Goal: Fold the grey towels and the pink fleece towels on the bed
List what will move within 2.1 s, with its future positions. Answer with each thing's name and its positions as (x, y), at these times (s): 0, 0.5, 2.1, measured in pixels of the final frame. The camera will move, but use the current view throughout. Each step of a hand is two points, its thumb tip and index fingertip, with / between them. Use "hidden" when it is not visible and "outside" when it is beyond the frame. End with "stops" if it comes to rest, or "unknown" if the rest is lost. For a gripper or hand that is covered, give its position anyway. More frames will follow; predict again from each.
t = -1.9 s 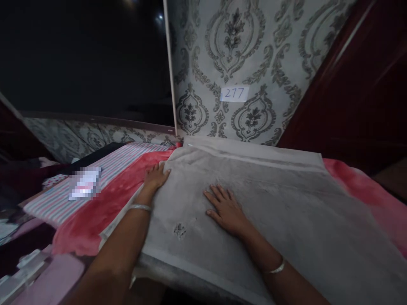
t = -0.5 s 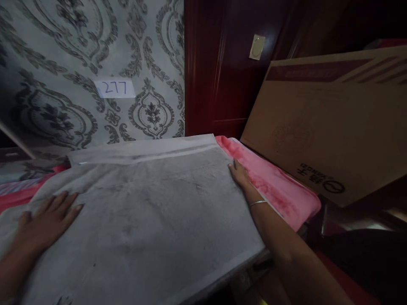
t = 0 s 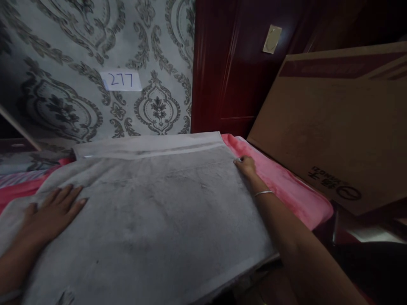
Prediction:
grey towel: (149, 212) (156, 221) (171, 214)
right hand: (236, 161)/(238, 160) (238, 160)/(241, 160) (219, 197)/(217, 183)

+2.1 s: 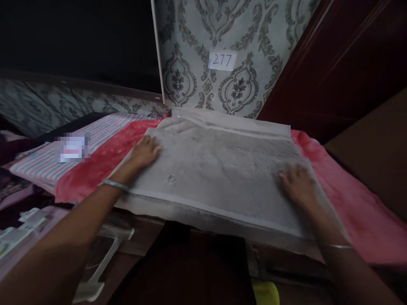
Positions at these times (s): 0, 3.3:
left hand: (164, 148)/(160, 140) (155, 181)/(157, 170)
right hand: (268, 172)/(269, 163) (277, 204)/(276, 189)

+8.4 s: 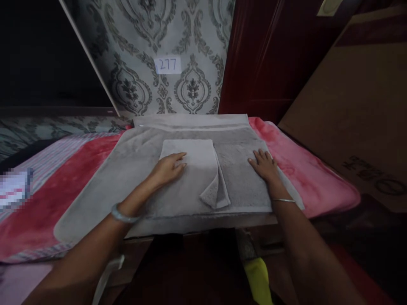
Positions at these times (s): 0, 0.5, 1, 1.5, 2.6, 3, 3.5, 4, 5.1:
grey towel: (213, 174) (209, 175) (209, 174) (208, 176) (204, 177) (200, 176) (201, 176) (204, 175) (205, 174)
left hand: (185, 164)/(187, 155) (165, 187)/(165, 176) (159, 183)/(158, 173) (161, 178)/(162, 169) (175, 154)/(174, 147) (162, 149)/(164, 146) (163, 151)/(163, 143) (164, 151)/(163, 144) (164, 149)/(161, 140)
right hand: (250, 159)/(253, 152) (210, 188)/(204, 183) (221, 184)/(220, 171) (221, 179)/(218, 165) (192, 150)/(198, 141) (196, 152)/(201, 145) (202, 149)/(207, 143) (210, 145)/(213, 141) (209, 159)/(210, 149)

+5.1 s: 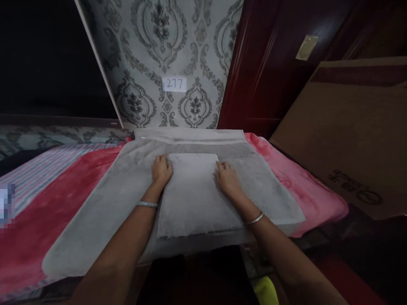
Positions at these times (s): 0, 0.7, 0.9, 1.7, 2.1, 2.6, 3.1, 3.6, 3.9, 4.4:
grey towel: (213, 188) (212, 189) (212, 189) (212, 189) (212, 189) (214, 185) (213, 184) (210, 188) (204, 187) (205, 188)
left hand: (170, 163)/(167, 154) (196, 167)/(197, 159) (196, 165)/(198, 159) (212, 166)/(214, 159) (216, 163)/(215, 156) (226, 178)/(227, 168) (225, 179)/(228, 171) (212, 152)/(215, 155) (199, 153)/(202, 157) (194, 161)/(196, 155)
right hand: (215, 173)/(215, 163) (196, 172)/(198, 162) (198, 170)/(200, 161) (217, 218)/(213, 199) (267, 222)/(256, 212) (298, 217)/(298, 215) (297, 200)/(296, 199) (263, 174)/(257, 170) (218, 212)/(200, 197) (208, 217)/(194, 205)

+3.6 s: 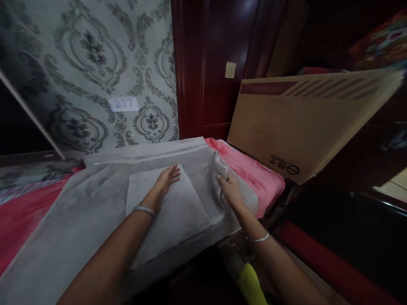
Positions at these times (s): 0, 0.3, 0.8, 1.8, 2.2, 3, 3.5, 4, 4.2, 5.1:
grey towel: (178, 202) (174, 202) (174, 203) (172, 204) stops
left hand: (175, 166)/(179, 167) (162, 170)/(166, 172) (159, 178)/(161, 171) unknown
right hand: (217, 176)/(213, 174) (185, 223)/(166, 214) (178, 232)/(162, 225) (171, 231)/(166, 221) (170, 234)/(160, 218) (172, 234)/(160, 221) (158, 264)/(146, 235) (157, 268)/(144, 245) (175, 236)/(166, 220) (186, 231)/(175, 214)

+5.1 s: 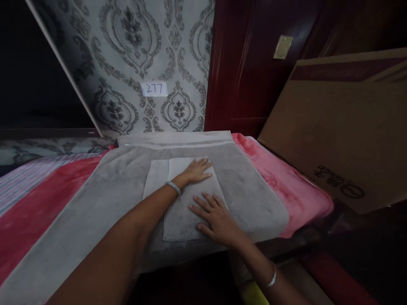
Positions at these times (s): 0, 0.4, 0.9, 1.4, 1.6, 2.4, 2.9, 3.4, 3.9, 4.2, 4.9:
grey towel: (186, 197) (186, 197) (186, 197) (181, 197) (182, 196) (240, 251) (197, 181) (195, 202) (198, 195) (197, 195) (194, 193)
left hand: (210, 175)/(211, 164) (185, 187)/(190, 176) (145, 215)/(145, 199) (139, 219)/(147, 207) (145, 220)/(153, 205) (164, 208)/(168, 207) (164, 133)/(162, 135) (172, 164)/(170, 165) (183, 159)/(182, 152) (186, 167)/(185, 160) (200, 185)/(204, 173)
right hand: (197, 227)/(189, 207) (198, 225)/(190, 208) (179, 254)/(172, 219) (178, 240)/(166, 214) (185, 227)/(168, 208) (302, 258)/(273, 226) unknown

